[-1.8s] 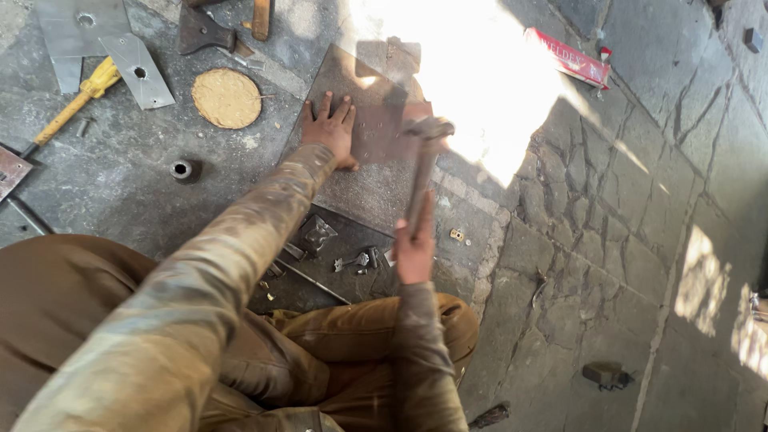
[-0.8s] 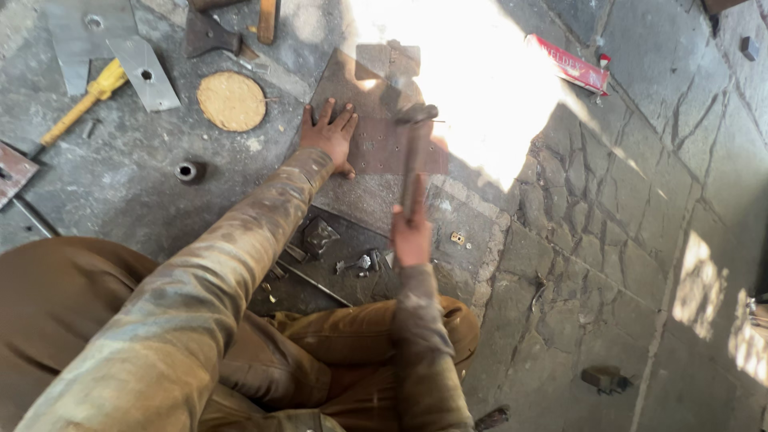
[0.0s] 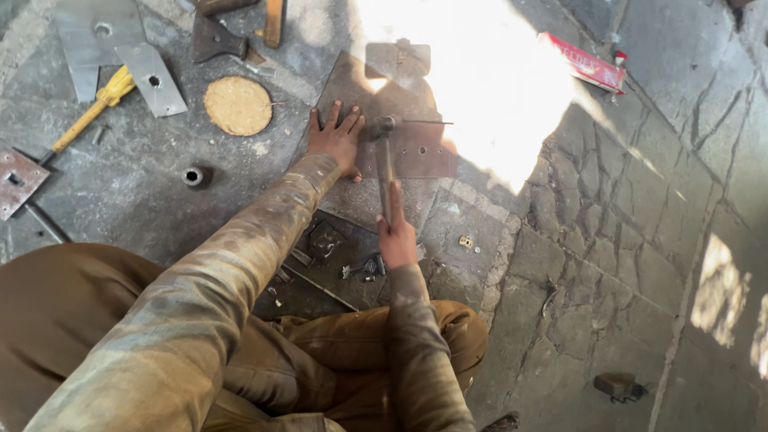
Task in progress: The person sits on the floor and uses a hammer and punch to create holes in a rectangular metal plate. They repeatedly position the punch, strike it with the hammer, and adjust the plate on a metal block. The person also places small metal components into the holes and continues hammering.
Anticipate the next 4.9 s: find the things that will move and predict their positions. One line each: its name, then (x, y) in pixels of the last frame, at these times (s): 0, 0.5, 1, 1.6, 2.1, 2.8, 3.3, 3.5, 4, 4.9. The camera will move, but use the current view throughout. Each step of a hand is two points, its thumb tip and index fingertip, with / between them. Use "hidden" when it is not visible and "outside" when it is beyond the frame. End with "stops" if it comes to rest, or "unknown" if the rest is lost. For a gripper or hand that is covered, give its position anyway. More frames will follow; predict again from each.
ball-peen hammer with wooden handle: (386, 172) (445, 234) (435, 231) (445, 194) (469, 200) (396, 196) (408, 226) (412, 226) (422, 204) (407, 216)
rectangular metal plate with punched holes: (402, 150) (405, 129) (374, 166) (377, 160) (382, 162) (374, 165) (386, 149) (389, 147) (382, 126) (382, 129)
left hand: (359, 184)/(361, 114) (353, 120)/(361, 116) (365, 188)/(371, 136) (364, 191)/(369, 135) (371, 192)/(359, 125) (362, 192)/(357, 124) (382, 175)/(344, 132) (357, 204)/(375, 141) (375, 194)/(365, 122) (363, 199)/(364, 125)
right hand: (380, 215)/(406, 178) (405, 231)/(412, 230) (412, 265)/(448, 239) (418, 234)/(449, 210) (428, 252)/(474, 228) (386, 238)/(409, 204) (392, 271)/(420, 236) (396, 264)/(426, 229) (397, 227)/(425, 201) (390, 248)/(414, 219)

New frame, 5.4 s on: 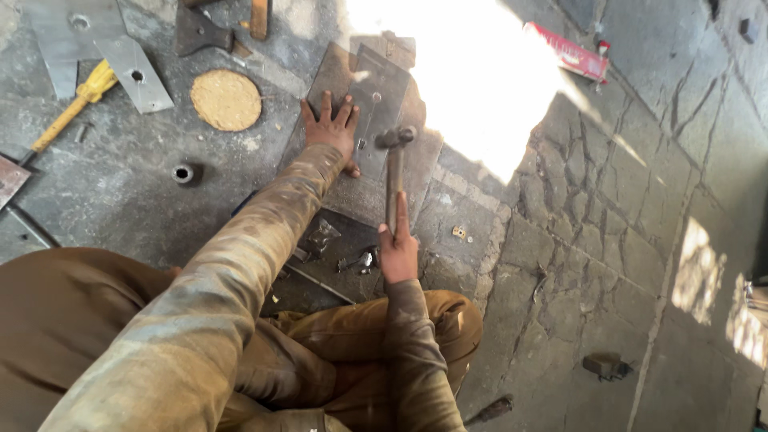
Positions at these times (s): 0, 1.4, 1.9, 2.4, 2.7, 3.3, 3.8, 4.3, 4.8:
ball-peen hammer with wooden handle: (395, 184) (394, 165) (398, 162) (408, 180) (387, 189) (444, 199) (484, 294) (479, 298) (479, 298)
rectangular metal plate with punched holes: (373, 109) (380, 109) (380, 109) (380, 109) (380, 109) (353, 134) (359, 166) stops
small brass piece with holes: (458, 233) (458, 233) (458, 233) (458, 233) (458, 233) (458, 233) (458, 233) (452, 205) (362, 134)
left hand: (355, 179)/(355, 104) (361, 171)/(330, 101) (361, 172)/(330, 104) (361, 174)/(331, 105) (360, 174)/(330, 105) (372, 174)/(374, 130) (393, 215)/(404, 202) (436, 207)/(434, 202) (354, 128)/(347, 110)
right hand: (381, 228)/(403, 197) (382, 207)/(409, 176) (390, 213)/(414, 179) (390, 230)/(420, 201) (378, 230)/(400, 200) (430, 233)/(458, 207) (466, 321)/(484, 303) (476, 332)/(501, 321) (445, 285)/(470, 263)

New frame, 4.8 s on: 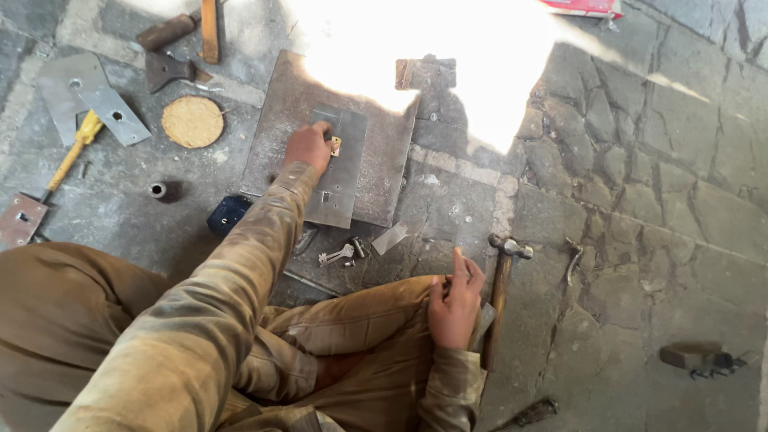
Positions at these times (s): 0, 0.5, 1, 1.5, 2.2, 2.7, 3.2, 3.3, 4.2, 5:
small brass piece with holes: (335, 145) (330, 145) (331, 146) (337, 154) (337, 154) (337, 154) (322, 160) (324, 163) (319, 157) (319, 157)
thin metal pin: (227, 112) (227, 112) hidden hidden (237, 115) (303, 124) (365, 159) (360, 160) (343, 147) (334, 153)
left hand: (336, 144)/(327, 130) (333, 163)/(332, 136) (331, 164)/(326, 127) (73, 36)/(72, 27) (88, 34)/(109, 40) (124, 74)/(129, 72) (316, 176)/(323, 146) (321, 177)/(327, 148) (306, 179)/(306, 154) (249, 170)/(248, 159)
right hand: (438, 279)/(459, 251) (436, 274)/(450, 248) (432, 273)/(444, 248) (260, 129)/(267, 118) (254, 117)/(257, 113) (333, 130)/(334, 124) (380, 164)/(381, 160) (374, 164)/(376, 159) (351, 152)/(351, 148) (345, 156)/(345, 151)

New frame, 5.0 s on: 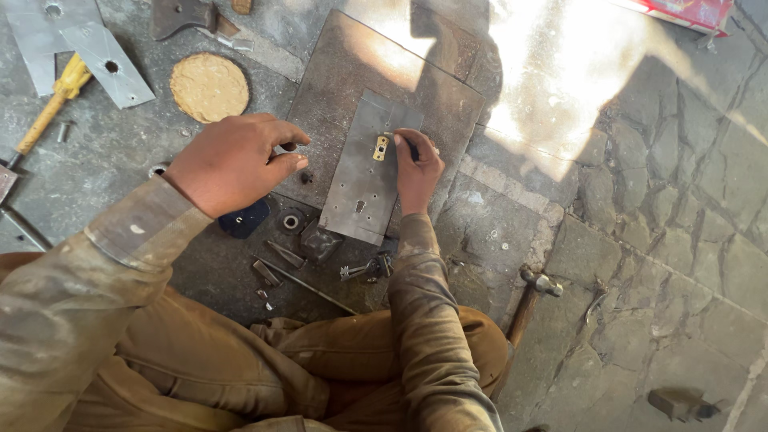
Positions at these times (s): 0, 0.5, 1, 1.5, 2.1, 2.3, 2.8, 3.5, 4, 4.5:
rectangular metal plate with punched holes: (371, 168) (371, 168) (371, 168) (371, 168) (371, 168) (371, 168) (386, 157) (488, 196) (502, 248) (502, 229)
thin metal pin: (391, 134) (385, 160) (382, 162) (388, 151) (290, 90) (282, 84) (261, 67) stops
left hand: (302, 163)/(298, 142) (287, 146)/(283, 127) (286, 145)/(282, 128) (251, 103)/(247, 86) (222, 39)/(216, 30) (276, 84)/(278, 73) (383, 125)/(387, 125) (290, 209)/(290, 207) (306, 196)/(311, 186) (295, 192)/(292, 173)
right hand: (400, 138)/(402, 133) (394, 167)/(395, 162) (388, 168)/(390, 162) (398, 156)/(410, 142) (290, 96)/(297, 72) (381, 190)/(395, 170) (388, 223)/(380, 214) (499, 256)/(503, 239) (530, 302)/(520, 271) (502, 265)/(507, 250)

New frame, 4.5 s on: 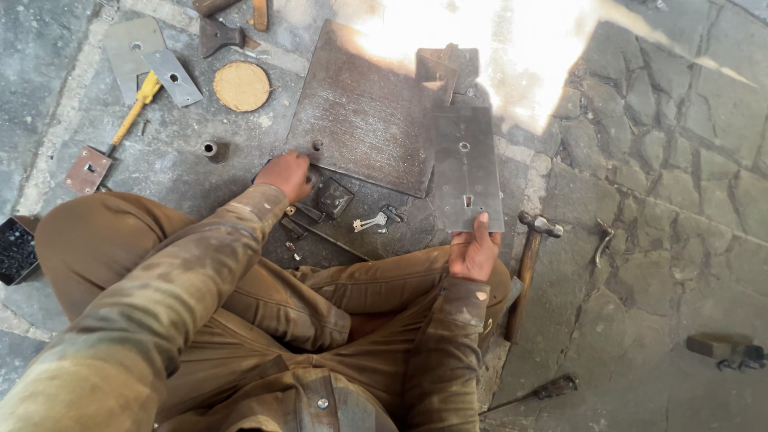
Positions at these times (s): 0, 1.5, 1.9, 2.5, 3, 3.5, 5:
ball-peen hammer with wooden handle: (526, 271) (526, 271) (526, 271) (526, 271) (526, 271) (526, 271) (477, 241)
rectangular metal plate with punched holes: (467, 168) (334, 158) (322, 151) (308, 142) (309, 144) (311, 146) (317, 140)
long steel punch: (329, 240) (291, 97) (287, 110) (273, 99) (282, 95) (288, 99) (339, 105)
left hand: (306, 184)/(302, 168) (296, 116)/(296, 113) (298, 118)/(292, 115) (274, 115)/(273, 114) (282, 76)/(274, 65) (292, 84)/(284, 83) (352, 116)/(345, 107)
right hand: (487, 216)/(491, 204) (423, 168)/(417, 163) (401, 183)/(406, 167) (385, 176)/(399, 154) (381, 174)/(396, 155) (383, 171)/(394, 154) (463, 259)/(477, 228)

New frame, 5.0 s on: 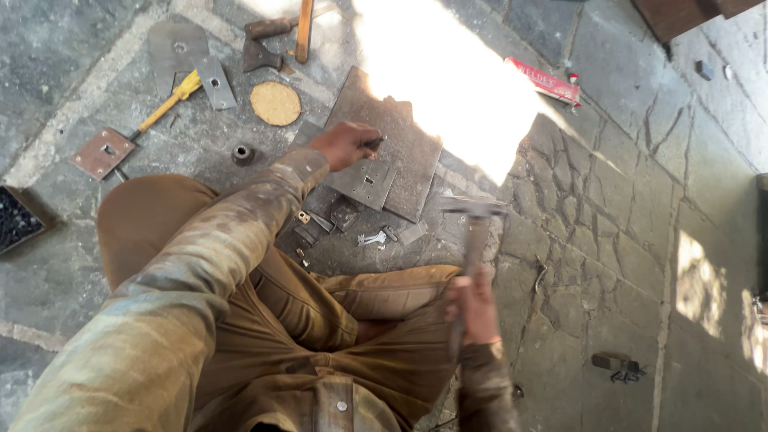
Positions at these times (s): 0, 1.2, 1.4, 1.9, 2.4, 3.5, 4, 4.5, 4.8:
ball-peen hammer with wooden handle: (472, 264) (412, 230) (368, 305) (367, 319) stops
rectangular metal plate with punched holes: (349, 168) (349, 168) (349, 168) (376, 191) (358, 186) (355, 186) stops
long steel punch: (372, 144) (364, 145) (364, 146) (364, 147) (370, 138) (337, 115) (346, 127) (346, 132) (364, 136)
left hand: (375, 155)/(370, 146) (368, 159)/(364, 152) (369, 157)/(365, 150) (378, 154)/(378, 150) (370, 141)/(377, 134) (345, 113)/(341, 108) (356, 126)/(351, 122) (356, 130)/(351, 125) (370, 147)/(364, 139)
right hand: (460, 279)/(466, 256) (407, 245)/(423, 211) (365, 300)/(370, 276) (391, 230)/(393, 220) (374, 221)/(372, 214) (378, 226)/(375, 221) (379, 225)/(378, 221) (379, 226)/(378, 222) (387, 236)/(388, 237)

